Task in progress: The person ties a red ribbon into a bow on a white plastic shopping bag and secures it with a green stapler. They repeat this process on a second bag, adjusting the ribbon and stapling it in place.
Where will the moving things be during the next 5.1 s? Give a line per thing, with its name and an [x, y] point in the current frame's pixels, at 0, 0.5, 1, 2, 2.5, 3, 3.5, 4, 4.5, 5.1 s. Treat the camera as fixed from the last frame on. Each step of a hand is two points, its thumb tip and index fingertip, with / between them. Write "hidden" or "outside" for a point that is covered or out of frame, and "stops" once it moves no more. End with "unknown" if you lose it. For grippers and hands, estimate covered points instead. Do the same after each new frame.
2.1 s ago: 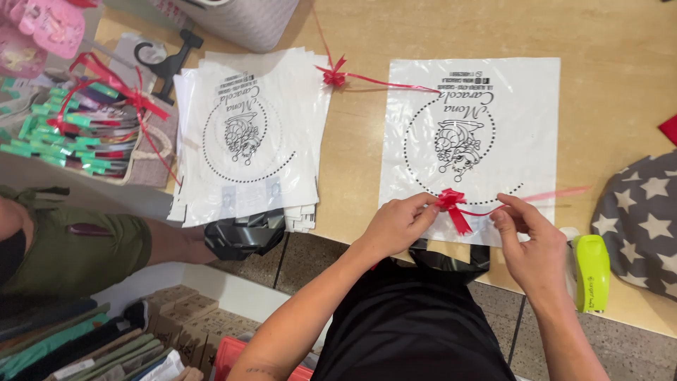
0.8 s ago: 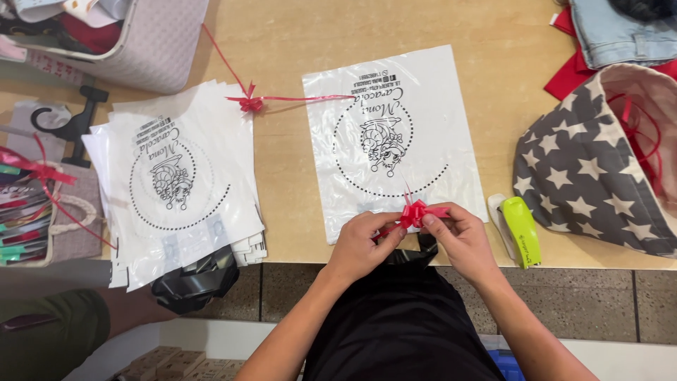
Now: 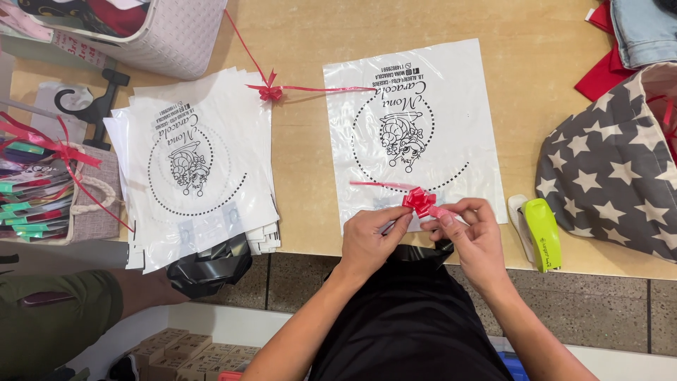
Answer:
red ribbon bow: [419, 201] [413, 193] [425, 207] [420, 208] [424, 207] [421, 214] [429, 213] [428, 209] [420, 209] [425, 206]
left hand: [408, 216]/[410, 212] [402, 207]/[404, 202] [396, 204]/[402, 193] [424, 230]/[409, 199] [401, 209]/[402, 194] [409, 203]/[415, 210] [414, 206]/[422, 189] [408, 200]/[400, 183] [414, 193]/[415, 176] [414, 188]/[396, 165]
right hand: [445, 214]/[455, 207] [430, 219]/[417, 216] [436, 212]/[425, 214] [434, 212]/[430, 220] [435, 213]/[432, 224] [435, 218]/[432, 234] [442, 215]/[442, 235] [442, 215]/[442, 232] [427, 223]/[421, 224] [431, 217]/[430, 220]

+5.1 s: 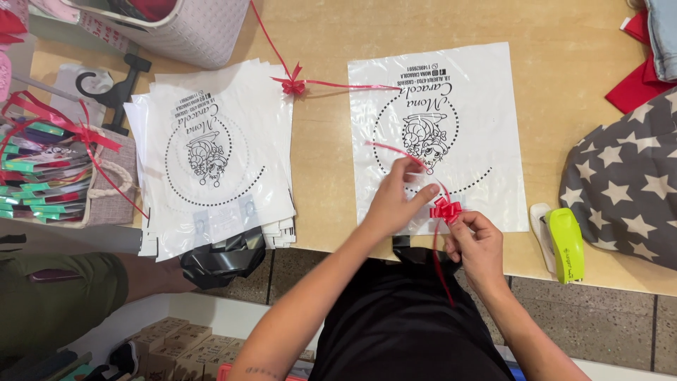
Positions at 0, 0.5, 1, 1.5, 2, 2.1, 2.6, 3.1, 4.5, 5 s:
red ribbon bow: [446, 210] [445, 203] [435, 202] [429, 201] [435, 202] [434, 202] [434, 201] [431, 204] [429, 202] [434, 208]
left hand: [439, 190]/[420, 166] [447, 229]/[433, 217] [444, 214]/[419, 190] [442, 214]/[420, 179] [445, 213]/[411, 186] [442, 211]/[416, 184] [438, 206]/[425, 181] [441, 214]/[425, 176] [436, 215]/[427, 206] [431, 221]/[429, 213]
right hand: [452, 220]/[451, 224] [448, 211]/[442, 211] [443, 212]/[441, 207] [440, 216]/[441, 200] [442, 215]/[454, 203] [443, 214]/[453, 203] [442, 214]/[452, 208] [437, 217]/[440, 199] [437, 228]/[436, 221] [434, 236]/[434, 225]

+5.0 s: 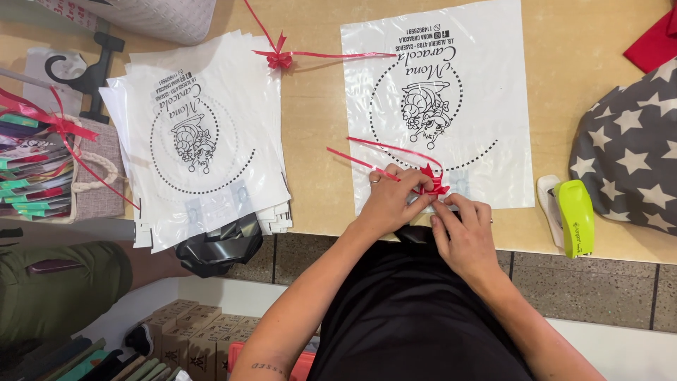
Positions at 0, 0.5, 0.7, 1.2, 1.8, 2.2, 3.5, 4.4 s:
red ribbon bow: [434, 185] [434, 187] [432, 190] [429, 191] [433, 189] [432, 188] [421, 168] [419, 176]
green stapler: [574, 217] [574, 217] [574, 217] [574, 217] [527, 232] [458, 234] [457, 219] [458, 225]
left hand: [431, 199]/[429, 190] [426, 200]/[423, 197] [421, 202]/[425, 200] [423, 214]/[426, 203] [427, 207]/[427, 200] [425, 202]/[424, 199] [405, 197]/[399, 172] [428, 172]/[423, 167]
right hand: [435, 214]/[435, 203] [439, 221]/[430, 203] [438, 222]/[431, 204] [440, 221]/[434, 212] [524, 246]/[529, 210] [457, 247]/[453, 217] [456, 230]/[458, 199] [456, 237]/[456, 206]

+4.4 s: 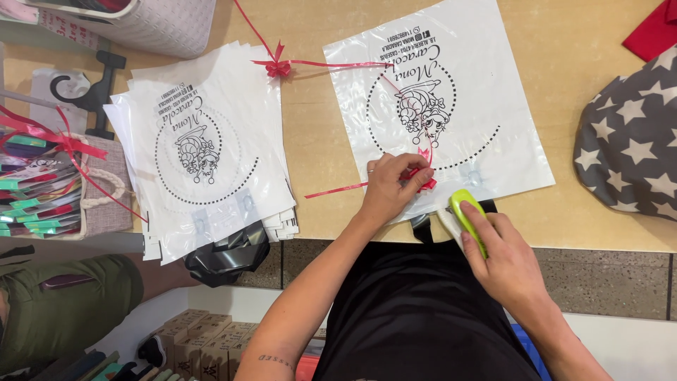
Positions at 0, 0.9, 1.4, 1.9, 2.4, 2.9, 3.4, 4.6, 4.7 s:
red ribbon bow: [423, 177] [419, 172] [429, 169] [439, 172] [442, 178] stops
green stapler: [465, 223] [482, 218] [472, 214] [462, 215] [462, 214] [460, 210] stops
left hand: [432, 172]/[427, 167] [425, 170]/[422, 165] [419, 183]/[424, 150] [438, 186]/[432, 168] [442, 181]/[433, 179] [437, 190]/[433, 182] [436, 185]/[433, 181] [431, 189]/[429, 187] [431, 189]/[429, 186]
right hand: [464, 236]/[462, 205] [481, 228]/[490, 193] [468, 225]/[477, 193] [455, 225]/[467, 189] [457, 224]/[462, 191] [458, 223]/[464, 189] [452, 216]/[457, 184] [445, 220]/[458, 189] [443, 219]/[456, 191]

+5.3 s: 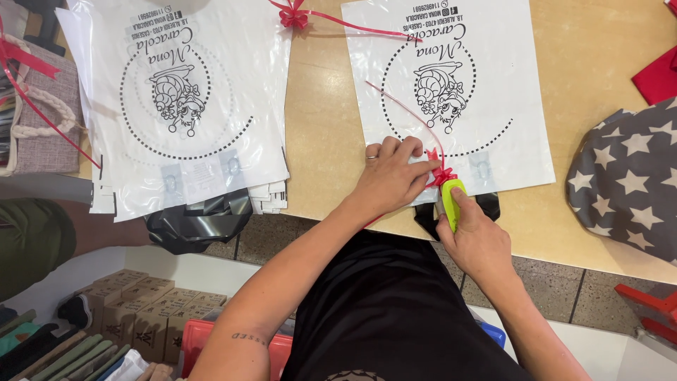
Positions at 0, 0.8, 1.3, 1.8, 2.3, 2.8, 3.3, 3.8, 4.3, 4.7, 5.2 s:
red ribbon bow: [443, 176] [445, 175] [446, 175] [446, 176] [445, 182] [459, 204] [462, 209] [491, 180] [507, 163] [503, 134] [502, 105]
white printed plastic shopping bag: [445, 94] [445, 94] [445, 94] [445, 94] [454, 89] [442, 112] [434, 128] [432, 134] [419, 155] [418, 149] [424, 142]
green stapler: [453, 206] [453, 206] [452, 206] [449, 207] [480, 247] [572, 215] stops
left hand: [426, 177]/[432, 167] [432, 173]/[434, 163] [437, 181]/[446, 168] [435, 182]/[448, 168] [432, 182]/[443, 170] [440, 239]/[452, 204] [447, 251]/[452, 218] [418, 221]/[416, 198] [435, 232]/[438, 202] [400, 210]/[403, 179] [418, 212]/[413, 177]
right hand: [442, 217]/[455, 190] [443, 219]/[455, 194] [441, 223]/[456, 194] [440, 225]/[452, 195] [470, 267]/[493, 225] [523, 234]/[550, 216] [486, 259]/[474, 243] [559, 185]/[559, 178] [573, 164]/[576, 144] [561, 176]/[562, 156] [496, 144]/[507, 117]

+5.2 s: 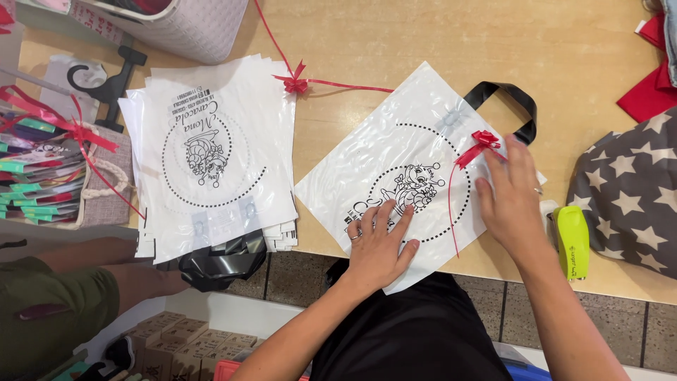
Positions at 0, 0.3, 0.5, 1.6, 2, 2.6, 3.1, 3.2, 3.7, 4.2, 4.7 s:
red ribbon bow: [484, 141] [484, 141] [484, 141] [484, 141] [473, 148] [462, 162] [461, 170] [460, 175] [466, 209] [460, 221] [464, 228]
white printed plastic shopping bag: [419, 178] [422, 178] [422, 178] [422, 178] [409, 184] [395, 181] [398, 180] [399, 179] [415, 178] [412, 173] [440, 193]
left hand: [415, 243]/[410, 210] [417, 242]/[411, 209] [419, 243]/[411, 209] [419, 244]/[414, 210] [400, 234]/[392, 214] [461, 161]/[461, 146] [460, 172]/[457, 163] [457, 174]/[454, 168] [454, 204]/[468, 202] [452, 219]/[463, 229] [457, 222]/[460, 223]
right hand: [480, 175]/[486, 151] [451, 192]/[458, 168] [449, 193]/[457, 169] [456, 186]/[462, 171] [456, 195]/[457, 179] [471, 168]/[469, 159] [468, 170]/[469, 164] [467, 172]/[470, 167] [489, 212]/[485, 201] [478, 231]/[473, 228] [491, 229]/[476, 224]

